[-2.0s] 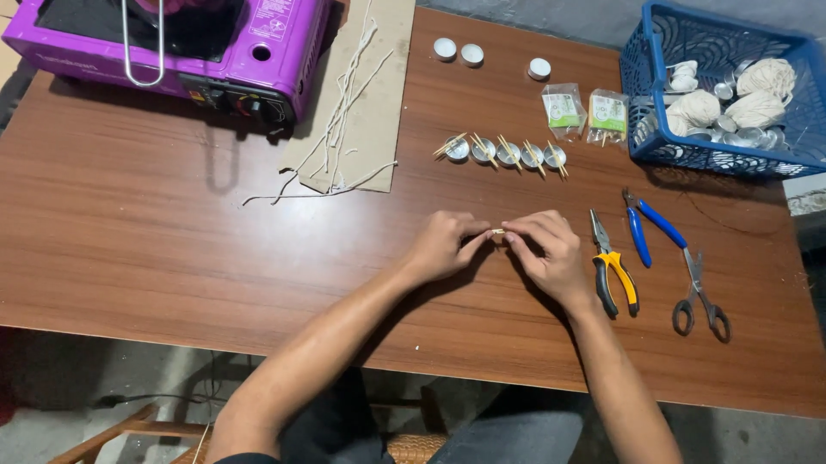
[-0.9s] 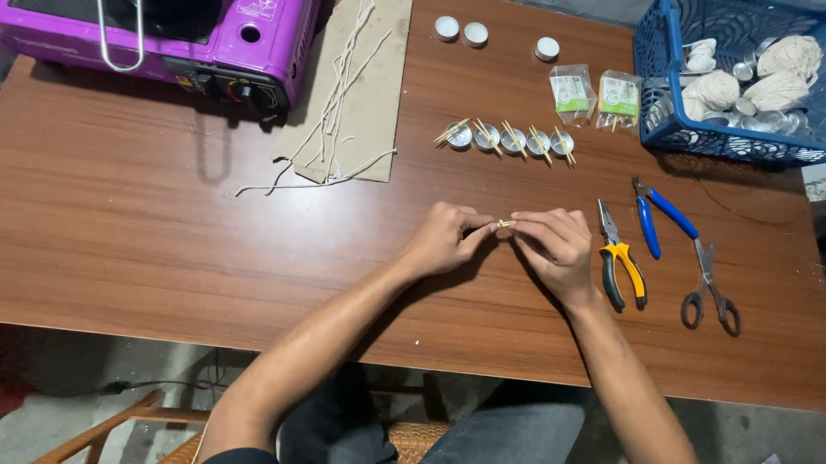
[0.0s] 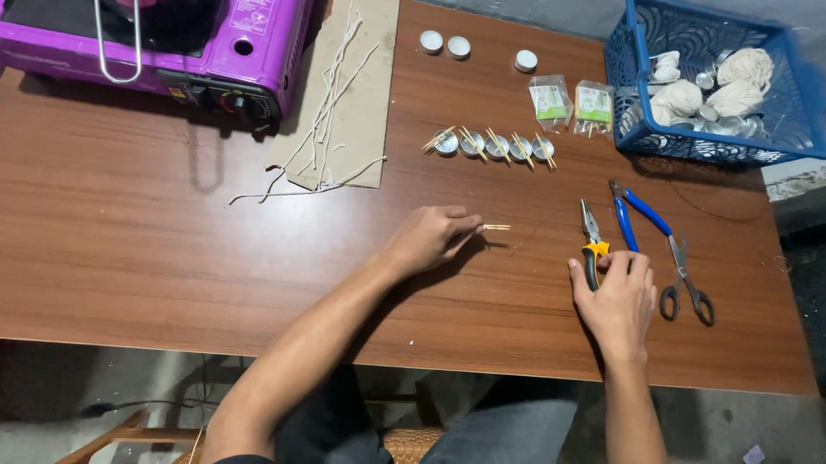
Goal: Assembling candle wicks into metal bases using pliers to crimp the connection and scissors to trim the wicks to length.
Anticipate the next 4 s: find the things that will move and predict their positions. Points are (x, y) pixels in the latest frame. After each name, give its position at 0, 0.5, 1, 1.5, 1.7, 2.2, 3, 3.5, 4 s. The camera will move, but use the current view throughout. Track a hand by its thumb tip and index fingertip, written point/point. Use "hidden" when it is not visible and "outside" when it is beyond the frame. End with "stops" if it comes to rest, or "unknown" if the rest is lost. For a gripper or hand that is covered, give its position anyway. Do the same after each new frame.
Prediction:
pair of toothpicks with wick: (493, 227) (487, 226) (476, 228) (478, 235) (479, 235) (480, 237) stops
yellow and black needle-nose pliers: (596, 247) (625, 262) (541, 236) (536, 244) (534, 245) stops
right hand: (576, 264)/(606, 269) (627, 280)/(619, 298) (529, 255)/(554, 250) (527, 260)/(547, 264) (527, 260)/(547, 264) (527, 263)/(547, 267) stops

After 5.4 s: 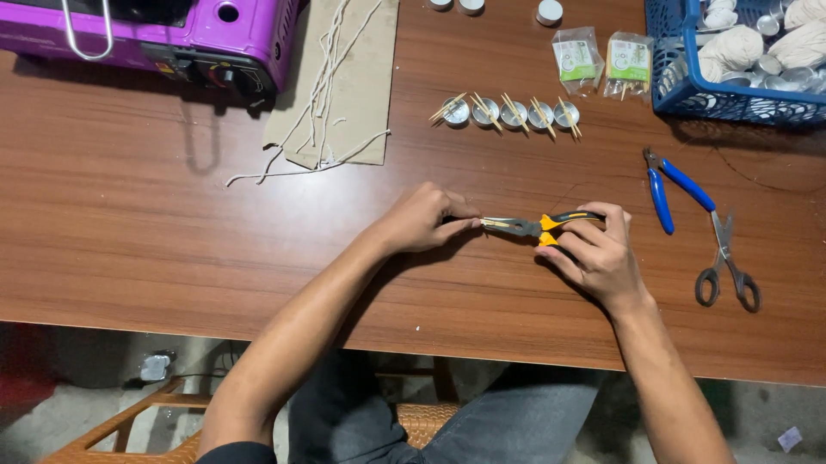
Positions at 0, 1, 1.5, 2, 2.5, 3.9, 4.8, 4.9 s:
pair of toothpicks with wick: (490, 222) (470, 160) (483, 170) (486, 174) (486, 175) (478, 169) stops
yellow and black needle-nose pliers: (546, 229) (525, 173) (522, 192) stops
left hand: (476, 223)/(489, 217) (462, 172)/(469, 161) (472, 181)/(480, 171) stops
right hand: (535, 246)/(562, 251) (515, 195)/(518, 200) (515, 212)/(520, 229) (515, 213)/(520, 230) (517, 212)/(525, 228) (518, 212)/(511, 200) (527, 216)/(511, 171) (530, 216)/(536, 189)

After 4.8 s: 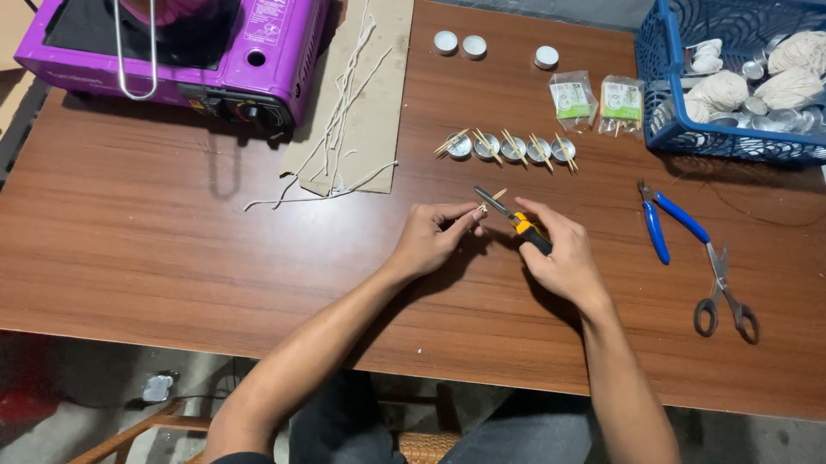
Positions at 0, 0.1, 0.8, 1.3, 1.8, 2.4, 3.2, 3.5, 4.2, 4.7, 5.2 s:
right hand: (530, 244)/(515, 202) (533, 245)/(538, 219) (530, 249)/(529, 248) (530, 248)/(533, 248) (527, 252)/(532, 222) (521, 249)/(526, 248) (520, 262)/(507, 238) (529, 268)/(516, 247) (522, 259)/(503, 228) (522, 255)/(508, 215) (537, 250)/(534, 208)

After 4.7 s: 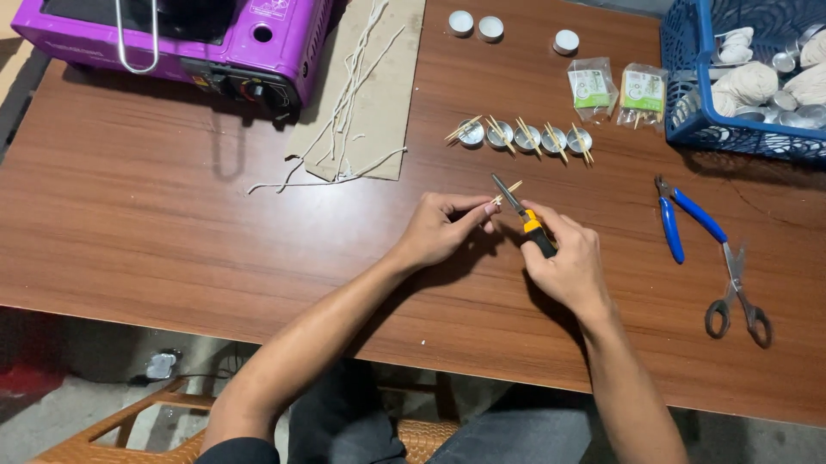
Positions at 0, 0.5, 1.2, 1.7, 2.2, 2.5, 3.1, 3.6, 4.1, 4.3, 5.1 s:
pair of toothpicks with wick: (503, 196) (501, 192) (482, 170) (495, 194) (504, 222) (506, 227) (506, 217) (507, 216) (503, 211) (502, 209) (508, 214)
yellow and black needle-nose pliers: (530, 222) (546, 213) (550, 208) (537, 214) stops
small metal tealight cup: hidden hidden hidden hidden hidden hidden hidden hidden (773, 88) (618, 163) (583, 172)
left hand: (493, 207)/(504, 197) (490, 204)/(500, 193) (470, 181)/(477, 185) (483, 206)/(483, 217) (496, 229)/(483, 236) (495, 227)/(484, 234) (489, 219)/(480, 228) (491, 214)/(472, 230) (489, 211)/(477, 231) (486, 212)/(475, 225) (492, 216)/(479, 230)
right hand: (532, 247)/(520, 205) (548, 242)/(547, 199) (551, 229)/(553, 196) (536, 239)/(538, 207) (519, 230)/(517, 212) (519, 228)/(514, 224) (721, 122)/(714, 120) (744, 83)/(778, 100) (761, 97)/(768, 102) (607, 177)/(622, 171) (587, 184)/(594, 187)

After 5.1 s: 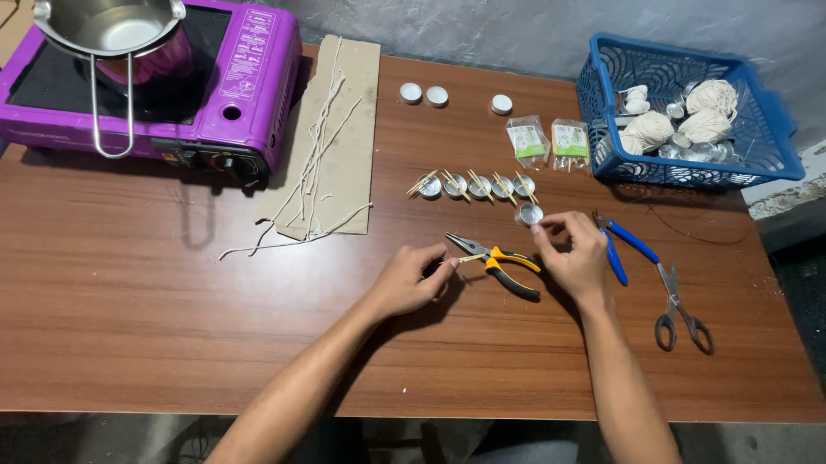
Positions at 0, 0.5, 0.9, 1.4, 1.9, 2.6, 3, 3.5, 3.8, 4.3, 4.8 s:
pair of toothpicks with wick: (469, 259) (472, 265) (488, 248) (534, 208) stops
blue-handled wire cutters: (616, 236) (616, 236) (616, 236) (616, 236) (616, 236) (616, 236) (616, 236) (616, 236) (616, 245) (629, 253) (646, 273)
left hand: (455, 263)/(445, 276) (457, 267)/(447, 280) (458, 260)/(456, 261) (457, 259)/(459, 265) (459, 259)/(451, 272) (460, 259)/(448, 276) (459, 258)/(448, 276) (460, 257)/(445, 275) (459, 261)/(447, 278) (450, 258)/(449, 274) (436, 241)/(439, 254)
right hand: (534, 226)/(541, 228) (484, 265)/(479, 262) (503, 251)/(502, 249) (553, 223)/(554, 219) (547, 228)/(550, 224) (546, 230)/(548, 225) (568, 228)/(569, 223) (575, 237)/(584, 239) (580, 254)/(579, 250) (615, 271)/(612, 267) (506, 289)/(523, 252)

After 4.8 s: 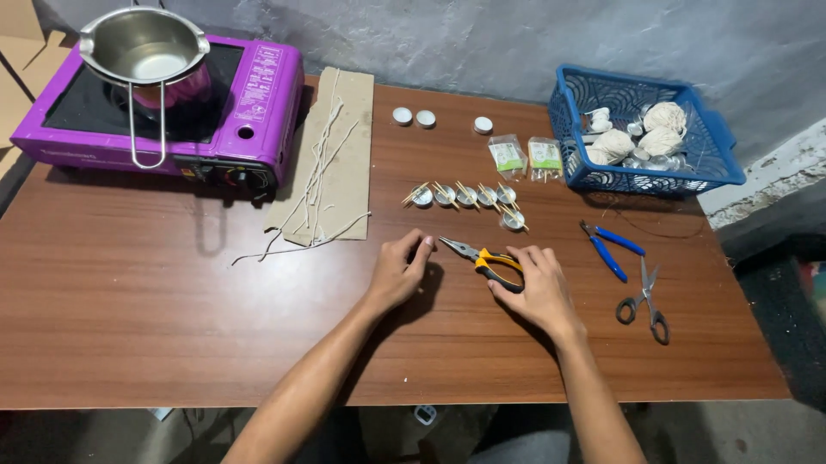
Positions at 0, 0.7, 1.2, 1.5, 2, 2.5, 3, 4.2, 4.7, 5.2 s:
yellow and black needle-nose pliers: (481, 259) (573, 216) (567, 214) stops
black-handled scissors: (645, 293) (645, 293) (645, 293) (649, 299) (655, 309) (652, 320) (550, 299) (445, 282) stops
length of white wick string: (307, 246) (307, 246) (307, 246) (307, 246) (301, 250) (331, 251) (364, 258) (382, 266) (386, 271) (387, 271)
left hand: (430, 240)/(432, 253) (427, 237)/(432, 250) (430, 240)/(433, 251) (425, 237)/(425, 252) (355, 228)/(341, 221) (375, 233)/(369, 230) (415, 242)/(409, 248) (431, 254)/(427, 257) (438, 261)/(428, 259) (437, 261)/(429, 255)
right hand: (495, 286)/(508, 251) (565, 226)/(593, 229) (555, 231)/(588, 231) (610, 266)/(628, 277) (638, 319)/(673, 339) (648, 346)/(680, 347) (537, 351)/(530, 319) (436, 312)/(450, 308) (440, 299)/(454, 310) (439, 296)/(451, 309)

